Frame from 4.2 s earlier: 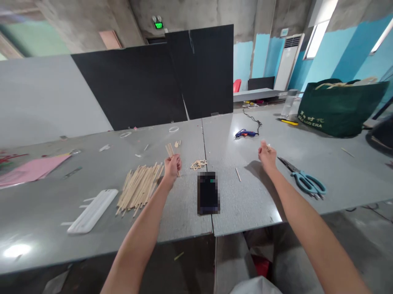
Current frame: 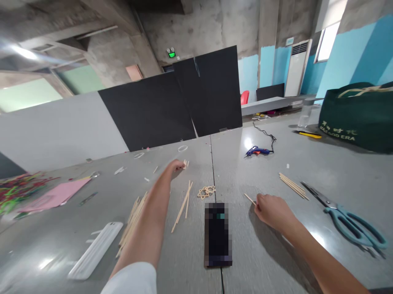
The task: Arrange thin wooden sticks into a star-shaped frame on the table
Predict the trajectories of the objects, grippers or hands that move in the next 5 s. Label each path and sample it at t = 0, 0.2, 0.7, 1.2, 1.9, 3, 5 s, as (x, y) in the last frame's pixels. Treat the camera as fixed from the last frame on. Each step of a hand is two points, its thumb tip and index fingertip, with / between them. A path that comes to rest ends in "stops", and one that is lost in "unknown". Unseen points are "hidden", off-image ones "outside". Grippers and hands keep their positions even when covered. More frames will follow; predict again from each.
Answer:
short wooden stick: (250, 198) (248, 197) (242, 176) (232, 187) (233, 187) (234, 188) (238, 186)
short wooden stick: (185, 164) (183, 161) (199, 162) (227, 187) (226, 190) (227, 190) hidden
left hand: (189, 158)/(186, 158) (186, 161)/(183, 164) (203, 166)/(200, 171) (234, 196)/(231, 199) (235, 199)/(230, 202) (236, 199)/(232, 200) (184, 165)/(182, 166)
right hand: (259, 205)/(260, 207) (260, 201)/(259, 203) (244, 186)/(246, 191) (232, 202)/(237, 205) (231, 204)/(235, 205) (231, 204)/(234, 205) (235, 194)/(238, 201)

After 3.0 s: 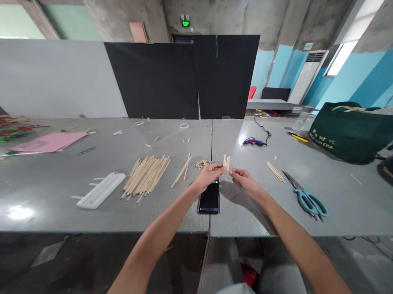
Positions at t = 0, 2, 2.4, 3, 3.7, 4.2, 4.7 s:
short wooden stick: (228, 164) (233, 161) (236, 160) (231, 163) (231, 164) (232, 163) (236, 161)
short wooden stick: hidden (183, 136) (195, 143) (226, 161) (228, 164) (216, 153) (185, 140)
left hand: (232, 169)/(226, 171) (185, 140)/(183, 141) unknown
right hand: (227, 171)/(227, 176) (231, 166)/(231, 173) (235, 164)/(234, 171) (229, 170)/(228, 175) (227, 172)/(230, 177) (230, 169)/(231, 174) (235, 165)/(234, 171)

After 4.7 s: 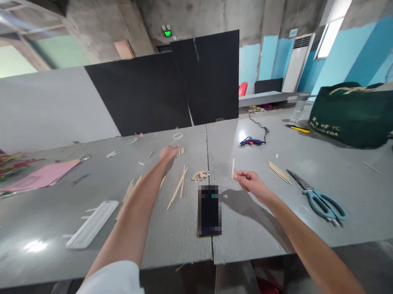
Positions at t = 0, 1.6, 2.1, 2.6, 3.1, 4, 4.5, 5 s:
small bunch of medium wooden sticks: (279, 172) (279, 172) (279, 172) (274, 170) (273, 169) (282, 171) (287, 172) (288, 173)
short wooden stick: (233, 168) hidden hidden hidden (267, 169) (264, 177) stops
left hand: (180, 148)/(177, 151) (182, 170)/(184, 172) (181, 169)/(183, 171) (181, 169)/(183, 170) (183, 169)/(184, 170) (183, 171)/(185, 172) (184, 173)/(186, 174) (188, 174)/(190, 173)
right hand: (232, 174)/(233, 180) (274, 179)/(277, 171) (282, 177)/(285, 170) (274, 180)/(277, 173) (274, 181)/(275, 182) unknown

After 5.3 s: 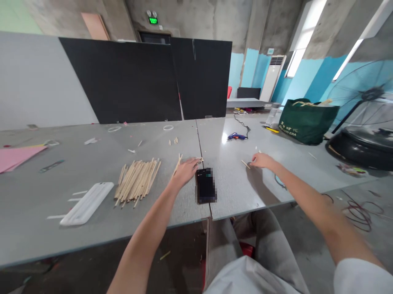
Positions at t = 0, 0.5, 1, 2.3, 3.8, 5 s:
short wooden stick: (246, 164) (245, 164) (238, 161) (226, 158) (219, 162) (220, 162)
small wooden stick frame: (199, 160) (196, 155) (197, 156) hidden (217, 162) (218, 163)
right hand: (252, 164)/(253, 163) (251, 163)/(250, 160) (239, 161)/(238, 159) (225, 160)/(225, 158) (219, 165)/(222, 160) (219, 165)/(222, 160)

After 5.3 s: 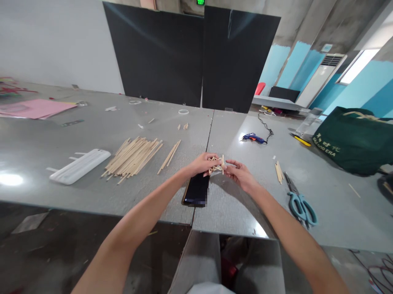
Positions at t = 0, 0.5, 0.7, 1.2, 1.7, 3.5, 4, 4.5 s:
short wooden stick: (223, 163) (223, 163) (223, 163) (223, 163) (205, 143) (173, 131) (202, 150) (225, 160)
short wooden stick: hidden hidden hidden hidden hidden hidden (212, 155) (236, 165)
small wooden stick frame: (216, 166) (217, 166) (217, 166) (216, 165) (199, 148) (170, 137) (197, 151) (219, 160)
left hand: (226, 162)/(220, 166) (227, 167)/(222, 168) (227, 166)/(223, 168) (226, 166)/(223, 168) (205, 143)/(201, 146) (174, 130)/(172, 138) (205, 150)/(197, 154) (223, 162)/(216, 163)
right hand: (221, 168)/(226, 162) (222, 168)/(226, 162) (222, 168)/(226, 162) (223, 168)/(227, 162) (227, 162)/(230, 162) unknown

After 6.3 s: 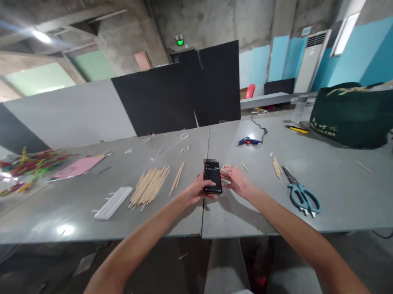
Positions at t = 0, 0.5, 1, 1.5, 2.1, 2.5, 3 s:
black smartphone: (212, 176) (214, 167) stops
left hand: (216, 183)/(215, 173) (213, 178)/(217, 167) (212, 181)/(218, 170) (211, 177)/(219, 169) (212, 181)/(217, 171) stops
right hand: (224, 169)/(224, 169) (223, 170)/(223, 162) (216, 183)/(217, 164) (219, 180)/(217, 165) (217, 180)/(218, 165) (218, 176)/(220, 166) (217, 179)/(218, 165)

